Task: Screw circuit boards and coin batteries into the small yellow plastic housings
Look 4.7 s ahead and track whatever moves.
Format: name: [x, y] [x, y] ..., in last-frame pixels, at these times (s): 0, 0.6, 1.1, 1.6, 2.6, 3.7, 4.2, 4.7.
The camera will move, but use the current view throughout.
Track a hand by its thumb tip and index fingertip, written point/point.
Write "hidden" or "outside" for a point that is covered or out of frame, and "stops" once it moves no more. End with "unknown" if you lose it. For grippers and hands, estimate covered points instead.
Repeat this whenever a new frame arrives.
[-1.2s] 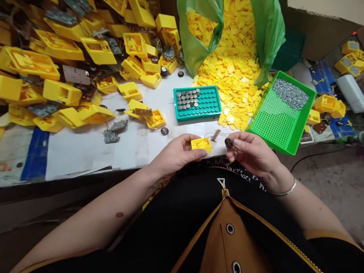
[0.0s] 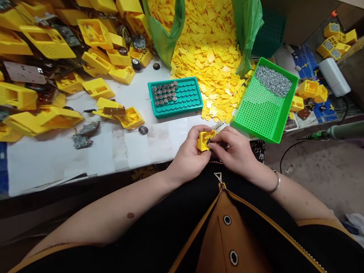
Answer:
small yellow plastic housing: [205, 140] [197, 140] [194, 140] [194, 138] [197, 141] [193, 138] stops
small grey and brown circuit board: [218, 126] [216, 134] [198, 133] [201, 138] [203, 126] [197, 138] [199, 140] [195, 139]
small round black speaker: [209, 143] [201, 143] [198, 143] hidden hidden hidden hidden hidden
left hand: [214, 153]/[210, 131] [210, 146]/[203, 132] [204, 146]/[198, 137] [197, 141]/[197, 130] [206, 142]/[204, 137] [194, 148]/[199, 128] [199, 153]/[203, 129] [199, 148]/[204, 129]
right hand: [210, 143]/[211, 144] [215, 137]/[217, 129] [209, 139]/[202, 130] [208, 142]/[197, 132] [208, 132]/[203, 124] [203, 142]/[197, 135] [204, 148]/[192, 145] [201, 141]/[199, 136]

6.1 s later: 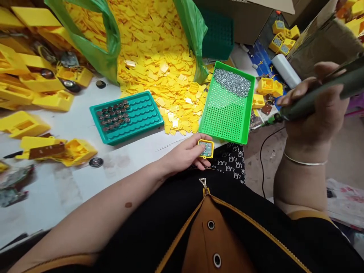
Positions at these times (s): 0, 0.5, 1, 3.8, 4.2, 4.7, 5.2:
small yellow plastic housing: [206, 149] [204, 149] [204, 149] [159, 157] [131, 162] [121, 150] [129, 153]
small grey and brown circuit board: [206, 149] [204, 149] [205, 149] [158, 158] [124, 166] hidden hidden
grey electric screwdriver: [324, 95] [278, 47] [269, 49] [296, 110] stops
silver coin batteries: hidden hidden hidden hidden hidden [111, 144] [133, 148]
left hand: [211, 147]/[212, 142] [207, 145]/[210, 143] [206, 145]/[210, 143] [167, 161]/[165, 145] [135, 168]/[141, 151] [114, 148]/[119, 131] [121, 154]/[131, 134]
right hand: [324, 89]/[304, 75] [227, 63]/[223, 51] [221, 64]/[223, 57] unknown

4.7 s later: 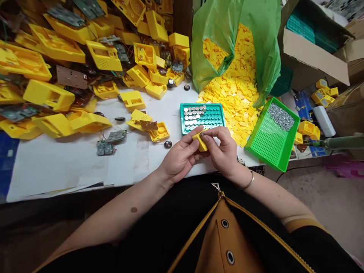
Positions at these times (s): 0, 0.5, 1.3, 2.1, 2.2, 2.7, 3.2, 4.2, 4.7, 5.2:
small yellow plastic housing: [200, 142] [206, 146] [205, 140] [217, 150] [215, 148] [209, 147] [209, 150] [214, 150] [212, 152] [236, 156]
grey electric screwdriver: [346, 143] [346, 143] [346, 143] [346, 143] [346, 143] [346, 143] [346, 143] [346, 143] [346, 143] outside
small flat yellow battery cover: hidden hidden hidden hidden hidden [232, 138] [224, 147] [216, 148] [212, 150] [237, 155]
silver coin batteries: [202, 136] [210, 143] [204, 136] [215, 147] [213, 145] [207, 145] [206, 147] hidden hidden hidden
left hand: [200, 139]/[202, 128] [204, 145]/[207, 132] [199, 138]/[202, 127] [217, 150]/[219, 138] [222, 150]/[219, 137] [220, 150]/[215, 143] [218, 152]/[217, 147] [224, 158]/[220, 145] [220, 151]/[216, 148] [242, 154]/[239, 155]
right hand: [205, 136]/[203, 138] [208, 143]/[214, 141] [208, 132]/[210, 134] [230, 131]/[229, 132] [235, 126]/[233, 129] [236, 139]/[233, 132] [224, 148]/[223, 146] [217, 152]/[218, 143] [221, 160]/[219, 137] outside/[361, 144]

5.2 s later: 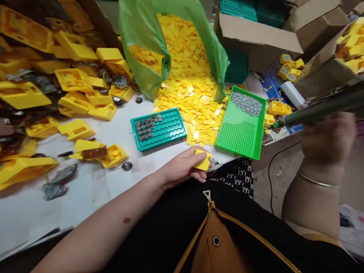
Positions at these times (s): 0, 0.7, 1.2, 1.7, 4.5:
small yellow plastic housing: [202, 160] [213, 155] [213, 155] [209, 152] hidden
grey electric screwdriver: [327, 108] [293, 73] [287, 81] [300, 138] hidden
small flat yellow battery cover: [202, 159] [213, 153] [213, 153] [209, 151] hidden
small yellow plastic housing: [114, 156] [114, 156] [114, 156] [114, 156] [62, 169]
left hand: [207, 156]/[206, 158] [221, 150]/[217, 154] [220, 150]/[217, 154] [212, 144]/[212, 148] [72, 187]/[57, 146]
right hand: [329, 119]/[316, 116] [244, 91]/[239, 86] [235, 96]/[235, 89] [265, 144]/[270, 126] [175, 178]/[160, 154]

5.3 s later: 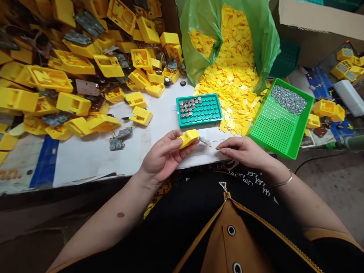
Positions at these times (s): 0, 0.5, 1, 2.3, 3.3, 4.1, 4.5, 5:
small yellow plastic housing: [189, 139] [201, 143] [204, 152] [215, 148] [211, 151] [210, 147] stops
small grey and brown circuit board: [205, 142] [213, 145] [205, 138] [221, 132] [216, 146] [213, 153] [214, 149] [213, 147]
left hand: [186, 139]/[184, 136] [195, 139]/[197, 134] [197, 145]/[206, 146] [224, 158]/[217, 139] [222, 152]/[214, 148] [209, 143]/[213, 137] [212, 151]/[213, 141] [213, 156]/[215, 140]
right hand: [220, 151]/[217, 150] [229, 140]/[224, 138] [228, 147]/[223, 146] [219, 150]/[219, 150] [221, 149]/[222, 144] [224, 160]/[217, 160] [225, 153]/[221, 152] [221, 150]/[219, 150]

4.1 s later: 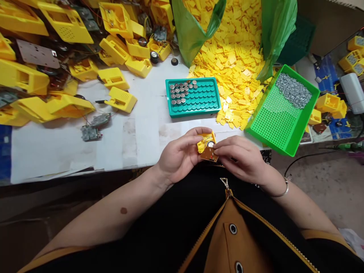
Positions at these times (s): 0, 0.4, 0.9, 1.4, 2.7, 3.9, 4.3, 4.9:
grey electric screwdriver: [357, 144] [357, 144] [357, 144] [357, 144] [357, 144] [357, 144] outside outside
small yellow plastic housing: [206, 142] [204, 144] [205, 143] [206, 144] [206, 146] [206, 144] [248, 147] [250, 145]
small grey and brown circuit board: [209, 152] [211, 146] [210, 144] [207, 147] [206, 150] [206, 145] [248, 147] [251, 145]
left hand: [204, 138]/[210, 131] [208, 146]/[209, 136] [209, 152]/[211, 134] [210, 158]/[213, 135] [213, 158]/[218, 135] [209, 139]/[210, 135] [250, 143]/[254, 140] [256, 140]/[255, 141]
right hand: [221, 157]/[213, 157] [222, 150]/[218, 149] [218, 147]/[215, 146] [216, 149]/[208, 147] [213, 149]/[212, 150] [221, 151]/[216, 136] outside [348, 71]/[331, 68]

